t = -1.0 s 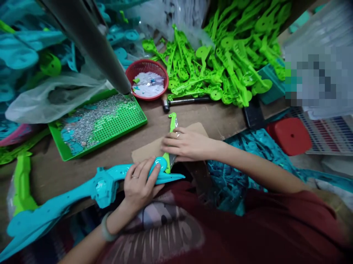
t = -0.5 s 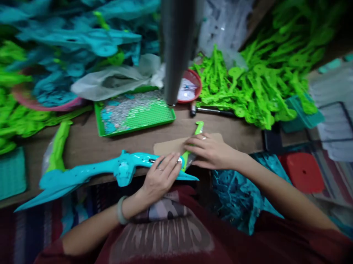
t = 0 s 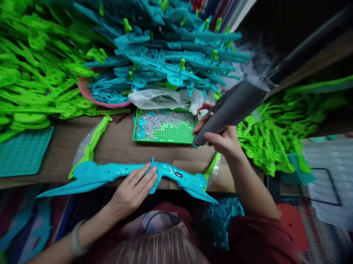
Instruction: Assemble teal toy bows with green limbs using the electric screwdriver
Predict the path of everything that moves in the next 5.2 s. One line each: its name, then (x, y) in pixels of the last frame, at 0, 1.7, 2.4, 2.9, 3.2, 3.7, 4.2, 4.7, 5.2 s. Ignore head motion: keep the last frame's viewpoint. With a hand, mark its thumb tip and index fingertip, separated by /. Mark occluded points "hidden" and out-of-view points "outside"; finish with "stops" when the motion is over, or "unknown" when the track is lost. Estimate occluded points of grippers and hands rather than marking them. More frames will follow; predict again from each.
teal toy bow with green limbs: (152, 175) (160, 173) (163, 171) (162, 169) (163, 167) (164, 167) (162, 170) (161, 169) (162, 174)
gray electric screwdriver: (234, 109) (207, 176) (206, 109) (193, 102) (193, 103) (194, 103) (195, 104) (191, 102) (227, 155)
left hand: (148, 185)/(158, 175) (157, 193)/(164, 185) (157, 190)/(165, 182) (157, 185)/(165, 176) (157, 184)/(165, 176) (157, 186)/(164, 177) (154, 187)/(163, 178) (157, 186)/(163, 177) (190, 189)/(194, 181)
right hand: (201, 133)/(200, 116) (146, 188)/(143, 182) (168, 112)/(171, 98) (166, 106)/(172, 99) unknown

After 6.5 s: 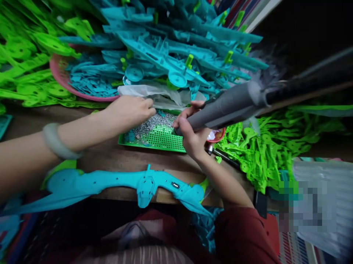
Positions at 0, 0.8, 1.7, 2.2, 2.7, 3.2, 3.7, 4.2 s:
teal toy bow with green limbs: (146, 186) (146, 186) (147, 179) (148, 184) (148, 187) (148, 186) (145, 187) (143, 186)
gray electric screwdriver: (223, 109) (201, 102) (178, 81) (187, 87) (261, 218) (233, 221) (213, 111) (209, 101)
left hand: (145, 110)/(145, 115) (160, 164)/(163, 164) (175, 192)/(179, 187) (162, 206)/(178, 192) (168, 211)/(174, 200) (168, 212)/(171, 208) (195, 213)/(199, 205) (191, 215)/(196, 206)
right hand: (179, 120)/(191, 105) (173, 114)/(179, 104) (170, 111)/(169, 110) (161, 111)/(171, 103) (191, 205)/(207, 179) (166, 205)/(178, 190) (171, 112)/(177, 101) (170, 109)/(177, 101)

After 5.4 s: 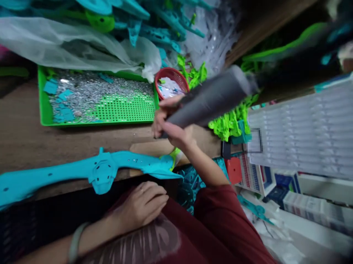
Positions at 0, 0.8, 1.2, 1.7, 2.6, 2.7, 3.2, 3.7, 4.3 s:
teal toy bow with green limbs: (103, 172) (113, 202) (108, 198) (82, 184) (83, 195) (87, 197) (83, 187) (69, 200) (64, 189)
gray electric screwdriver: (208, 101) (164, 53) stops
left hand: (163, 199)/(169, 194) (162, 188)/(166, 189) (157, 186)/(155, 176) (157, 186)/(150, 179) (152, 202)/(148, 192) (151, 198)/(149, 190) (155, 187)/(151, 176) (155, 199)/(146, 198) (153, 194)/(152, 193)
right hand: (157, 127)/(144, 109) (188, 160)/(178, 157) (178, 211)/(177, 195) (181, 184)/(179, 176) (178, 157)/(162, 159) (188, 152)/(171, 147) (173, 226)/(173, 196) (169, 167)/(161, 165) (170, 165)/(174, 167)

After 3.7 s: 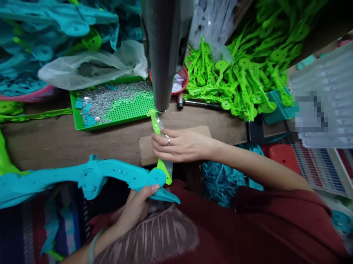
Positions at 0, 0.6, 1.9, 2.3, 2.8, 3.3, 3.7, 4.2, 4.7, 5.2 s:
teal toy bow with green limbs: (92, 177) (91, 171) (94, 155) (94, 155) (101, 157) (104, 156) (102, 155) (101, 157) (100, 156) (103, 153)
gray electric screwdriver: (165, 48) (165, 48) (160, 18) (153, 53) (152, 51) (212, 121) (205, 152) (157, 53) (151, 46) (249, 154)
left hand: (159, 183)/(154, 183) (158, 178)/(160, 179) unknown
right hand: (167, 153)/(161, 152) (173, 152)/(178, 154) (117, 48)/(118, 39) (117, 61)/(119, 59) (116, 61)/(118, 53) (150, 131)/(150, 101) (146, 140)/(154, 143) (107, 64)/(117, 57) (118, 67)/(119, 65) (171, 150)/(173, 123)

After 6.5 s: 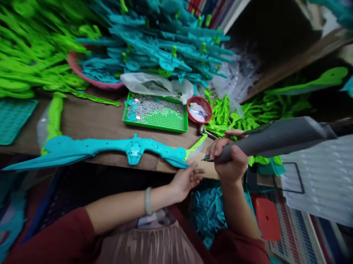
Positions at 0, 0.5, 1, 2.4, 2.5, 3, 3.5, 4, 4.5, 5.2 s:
teal toy bow with green limbs: (134, 150) (134, 150) (134, 150) (138, 161) (138, 163) (132, 170) (145, 166) (168, 161) (173, 161) (179, 161)
gray electric screwdriver: (270, 139) (243, 106) (227, 104) (227, 104) (227, 104) (227, 104) (227, 104) (227, 105) (200, 96) (203, 128)
right hand: (232, 147)/(230, 136) (206, 114)/(205, 109) (102, 170)/(103, 132) (108, 186)/(96, 158) (110, 189)/(96, 160) (59, 169)/(73, 167) (80, 175)/(99, 170) (197, 107)/(193, 91) (171, 91)/(175, 84) unknown

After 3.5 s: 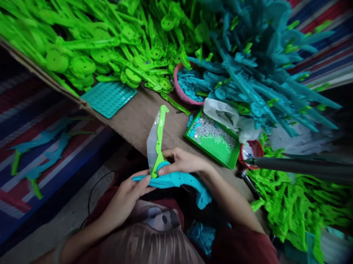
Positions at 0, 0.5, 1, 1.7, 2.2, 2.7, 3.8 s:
teal toy bow with green limbs: (201, 193) (214, 194) (215, 194) (217, 194) (211, 192) (216, 196) (214, 188)
gray electric screwdriver: (303, 169) (297, 170) (262, 140) (261, 179) (260, 228) (264, 142) (254, 229)
left hand: (146, 177)/(152, 172) (155, 171)/(160, 173) unknown
right hand: (151, 174)/(158, 171) (280, 167)/(275, 144) (244, 129)/(247, 122) unknown

